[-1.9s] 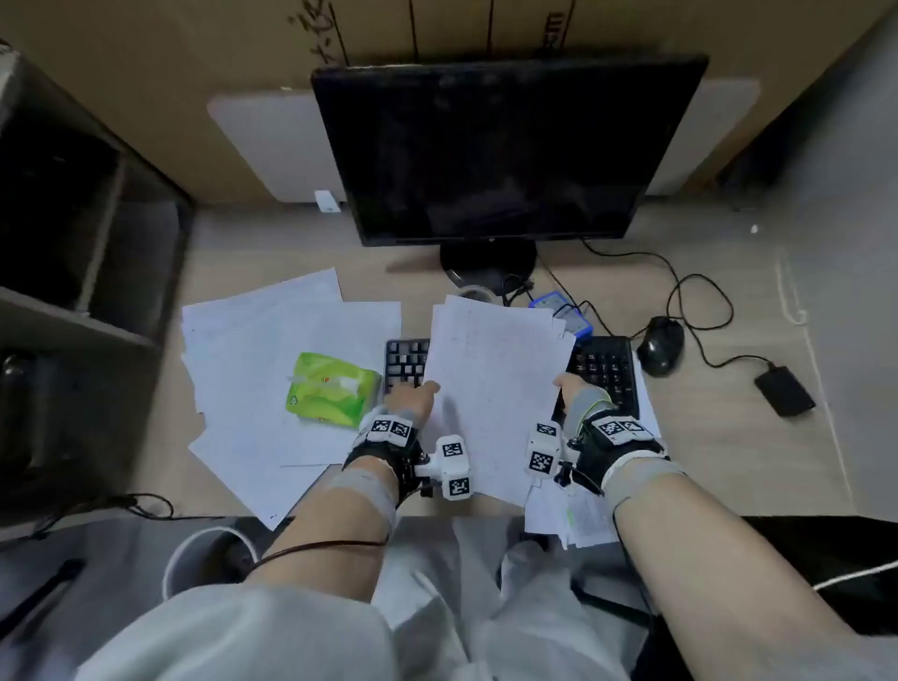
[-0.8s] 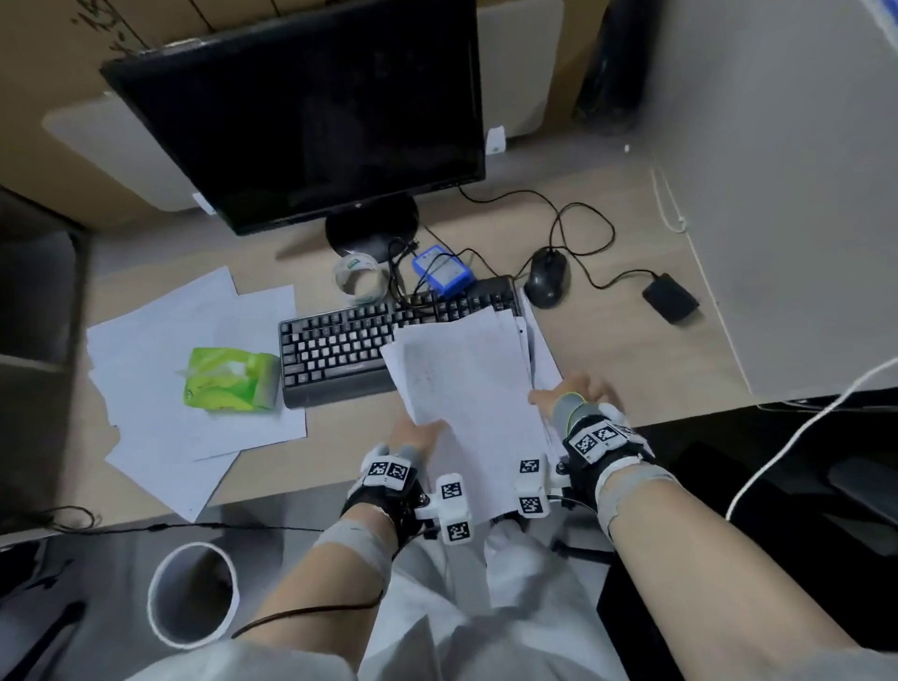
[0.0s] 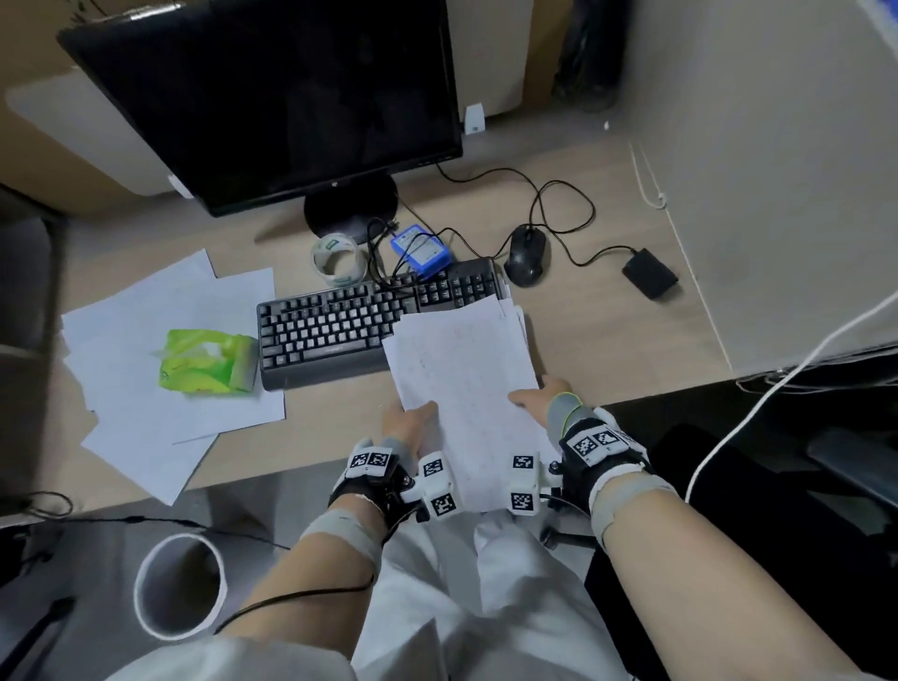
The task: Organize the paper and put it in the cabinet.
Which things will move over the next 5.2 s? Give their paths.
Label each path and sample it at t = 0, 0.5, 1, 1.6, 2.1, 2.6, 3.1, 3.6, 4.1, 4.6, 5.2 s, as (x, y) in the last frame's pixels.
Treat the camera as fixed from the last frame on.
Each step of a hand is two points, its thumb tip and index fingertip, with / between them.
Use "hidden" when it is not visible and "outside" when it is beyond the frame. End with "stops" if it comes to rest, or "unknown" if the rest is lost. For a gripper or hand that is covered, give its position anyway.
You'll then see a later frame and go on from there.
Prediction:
stack of white paper: (464, 393) (527, 341) (483, 261) (392, 331) (388, 326) (324, 339) (104, 369) (73, 370) (156, 336) (166, 383) (136, 366)
green tissue pack: (208, 361) (208, 361) (208, 361) (208, 361) (208, 361) (208, 361) (212, 354) (217, 346) (314, 294) stops
left hand: (433, 412)/(427, 410) (497, 370)/(495, 397) (437, 338)/(435, 319) (338, 374)/(339, 348) (332, 360)/(323, 352) (280, 359)/(265, 364) (75, 414)/(90, 419) (43, 405)/(62, 413) (127, 376)/(145, 385) (124, 405)/(129, 427) (105, 395)/(106, 417)
right hand: (511, 395)/(534, 386) (582, 348)/(593, 327) (564, 316)/(559, 296) (446, 341)/(455, 325) (438, 331)/(441, 329) (373, 352)/(382, 344) (199, 307)/(213, 339) (223, 369)/(221, 371) (321, 324)/(311, 344) (226, 374)/(261, 388) (168, 376)/(206, 395)

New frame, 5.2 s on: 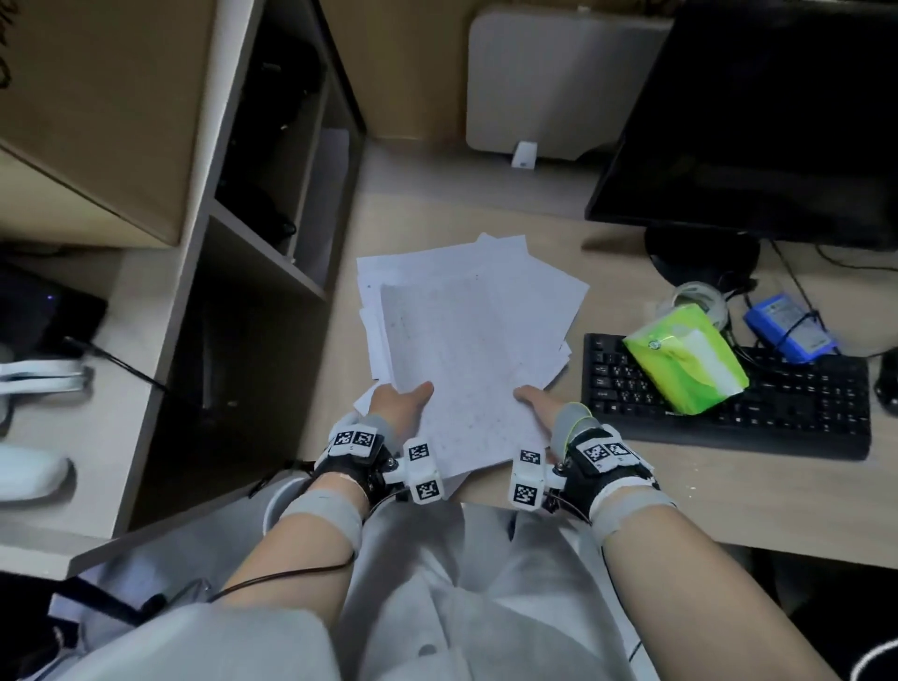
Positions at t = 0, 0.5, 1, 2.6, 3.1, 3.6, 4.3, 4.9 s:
stack of white paper: (460, 362) (454, 378) (479, 355) (513, 318) (485, 329) (489, 268) (505, 264) (520, 192)
left hand: (428, 386)/(406, 402) (421, 418)/(411, 420) (446, 351)/(426, 342) (401, 328)/(382, 307) (439, 344)/(418, 349) (418, 310)/(409, 266) (437, 293)/(436, 275) (426, 206)/(423, 178)
right hand: (508, 393)/(524, 418) (513, 399)/(529, 404) (505, 399)/(528, 415) (519, 356)/(522, 365) (509, 345)/(538, 367) (524, 324)/(526, 319) (543, 302)/(561, 281) (565, 248)/(572, 233)

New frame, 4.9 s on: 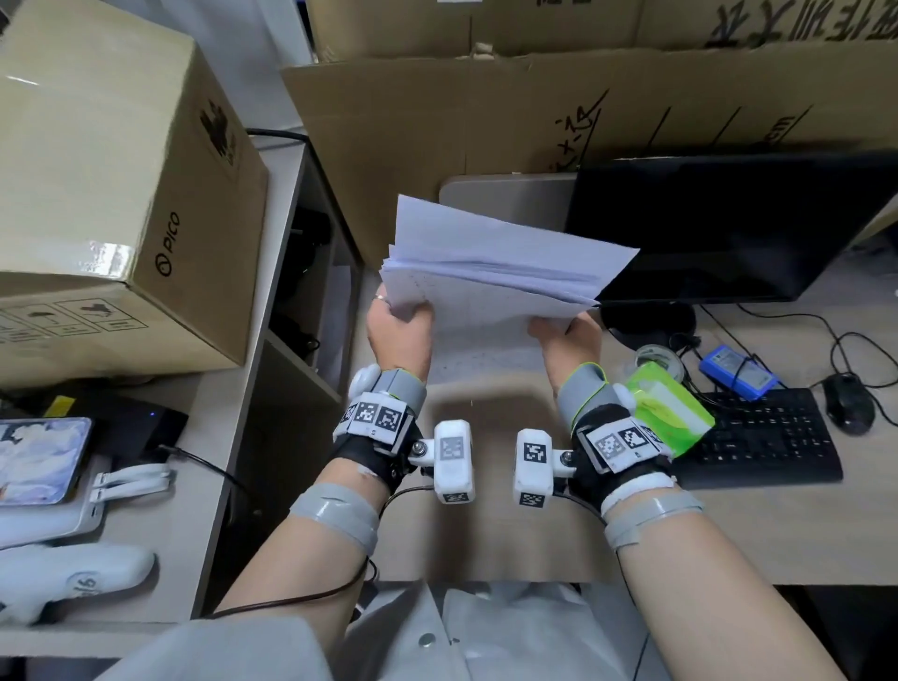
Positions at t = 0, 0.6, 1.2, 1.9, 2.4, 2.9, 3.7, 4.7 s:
stack of white paper: (491, 292) (482, 355) (480, 351) (478, 337) (468, 357) (458, 360) (446, 367) (364, 307)
left hand: (424, 310)/(419, 291) (443, 322)/(421, 309) (422, 295)/(426, 315) (429, 346)/(430, 339) (407, 371)/(413, 365) (420, 371)/(414, 366) (402, 412)/(398, 414) (361, 372)/(370, 379)
right hand: (532, 327)/(535, 315) (516, 369)/(527, 360) (521, 364)/(526, 350) (517, 347)/(518, 341) (506, 378)/(506, 376) (487, 377)/(490, 378) (492, 377)/(483, 377) (390, 328)/(385, 330)

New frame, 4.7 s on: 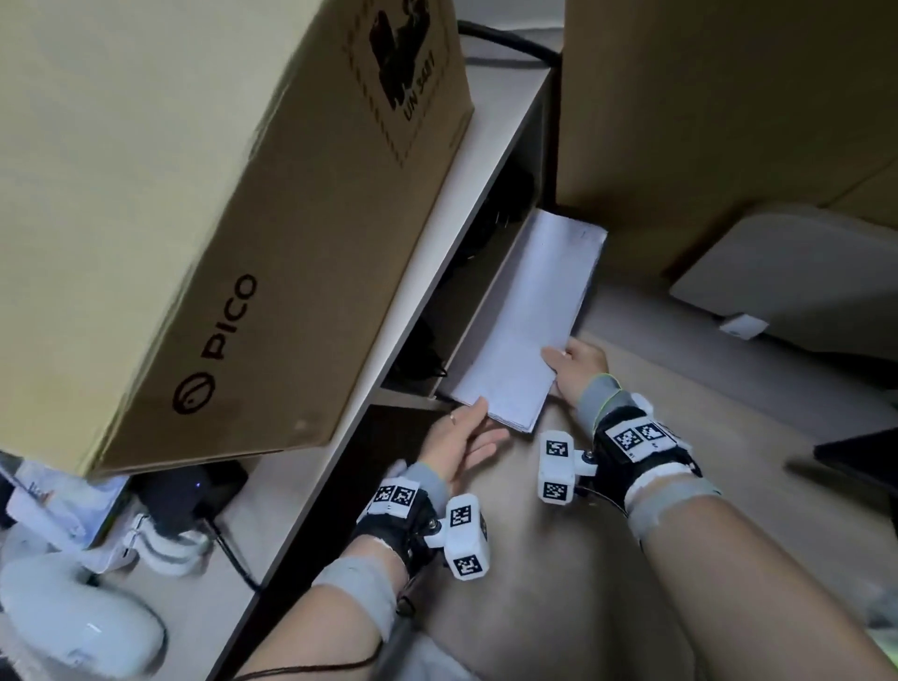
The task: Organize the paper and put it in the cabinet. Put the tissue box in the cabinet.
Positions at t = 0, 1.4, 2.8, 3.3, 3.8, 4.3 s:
stack of white paper: (526, 317) (488, 320) stops
green tissue pack: hidden hidden (832, 653) (578, 523) (403, 433) (405, 436)
left hand: (486, 405)/(493, 414) (466, 416)/(476, 412) outside (578, 582)/(573, 567) (386, 534)/(389, 535) (420, 492)/(412, 501)
right hand: (547, 357)/(540, 353) (500, 318)/(503, 288) outside (617, 603)/(616, 585) (408, 474)/(449, 456) (495, 492)/(511, 470)

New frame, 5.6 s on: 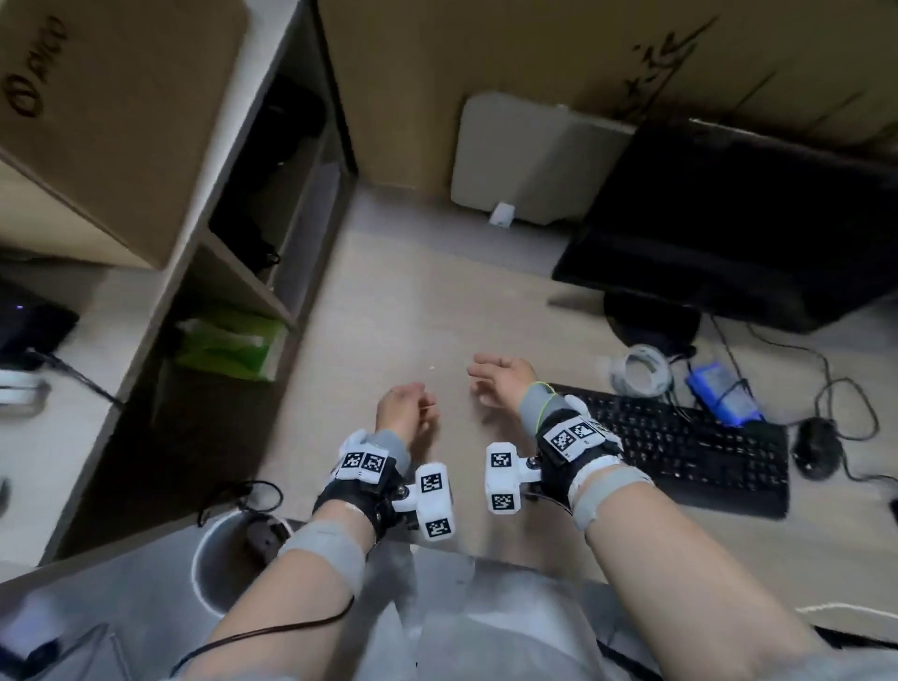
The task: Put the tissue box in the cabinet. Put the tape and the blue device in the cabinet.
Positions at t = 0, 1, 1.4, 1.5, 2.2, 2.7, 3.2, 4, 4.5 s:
roll of clear tape: (641, 372) (597, 365) (618, 379) (611, 382) (602, 414) (651, 422) (665, 416) (593, 431) (619, 392)
blue device with black cable: (724, 393) (724, 393) (724, 393) (724, 393) (724, 393) (719, 379) (699, 383) (716, 382) (711, 371)
left hand: (422, 392)/(428, 396) (624, 356)/(604, 362) (664, 378)/(637, 384) (647, 385)/(629, 383) (624, 349)/(626, 364) (697, 375)/(699, 365) (680, 364)/(696, 387) (623, 373)/(595, 376) (667, 370)/(624, 362)
right hand: (470, 373)/(472, 360) (640, 377)/(628, 384) (706, 401)/(700, 386) (689, 395)/(692, 380) (671, 346)/(665, 352) (707, 386)/(708, 389) (717, 392)/(702, 393) (707, 426)/(726, 411) (675, 385)/(727, 374)

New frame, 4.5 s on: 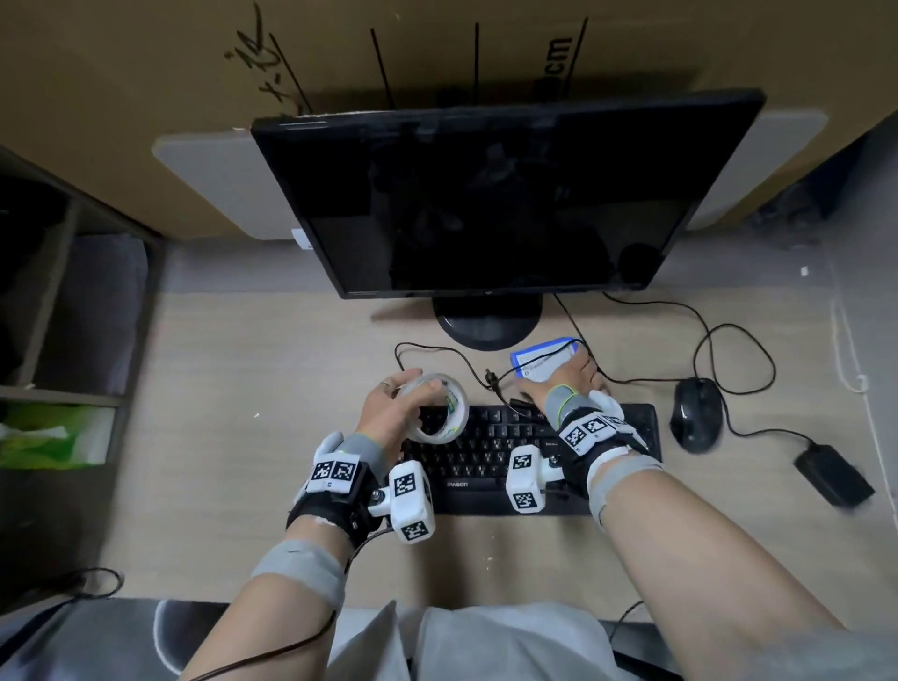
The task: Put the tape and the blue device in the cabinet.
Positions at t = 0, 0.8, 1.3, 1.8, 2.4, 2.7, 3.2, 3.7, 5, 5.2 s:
roll of clear tape: (434, 407) (415, 441) (324, 472) (299, 507) (218, 483) (162, 502) (84, 506) outside (60, 537) (63, 535)
blue device with black cable: (547, 359) (505, 432) (429, 494) (310, 466) (189, 443) (128, 462) (42, 468) outside (31, 522) (36, 526)
left hand: (441, 383)/(424, 376) (411, 417)/(406, 430) (320, 460)/(316, 456) (288, 485)/(308, 470) (191, 487)/(226, 434) (134, 509)/(149, 444) (61, 518)/(69, 476) outside (38, 538)/(72, 513) (62, 531)/(92, 516)
right hand: (511, 382)/(579, 355) (479, 440)/(526, 439) (395, 493)/(453, 473) (273, 509)/(373, 390) (158, 455)/(171, 394) (225, 457)/(232, 461) (158, 376)/(142, 381) outside (35, 509)/(74, 493) (44, 508)/(70, 495)

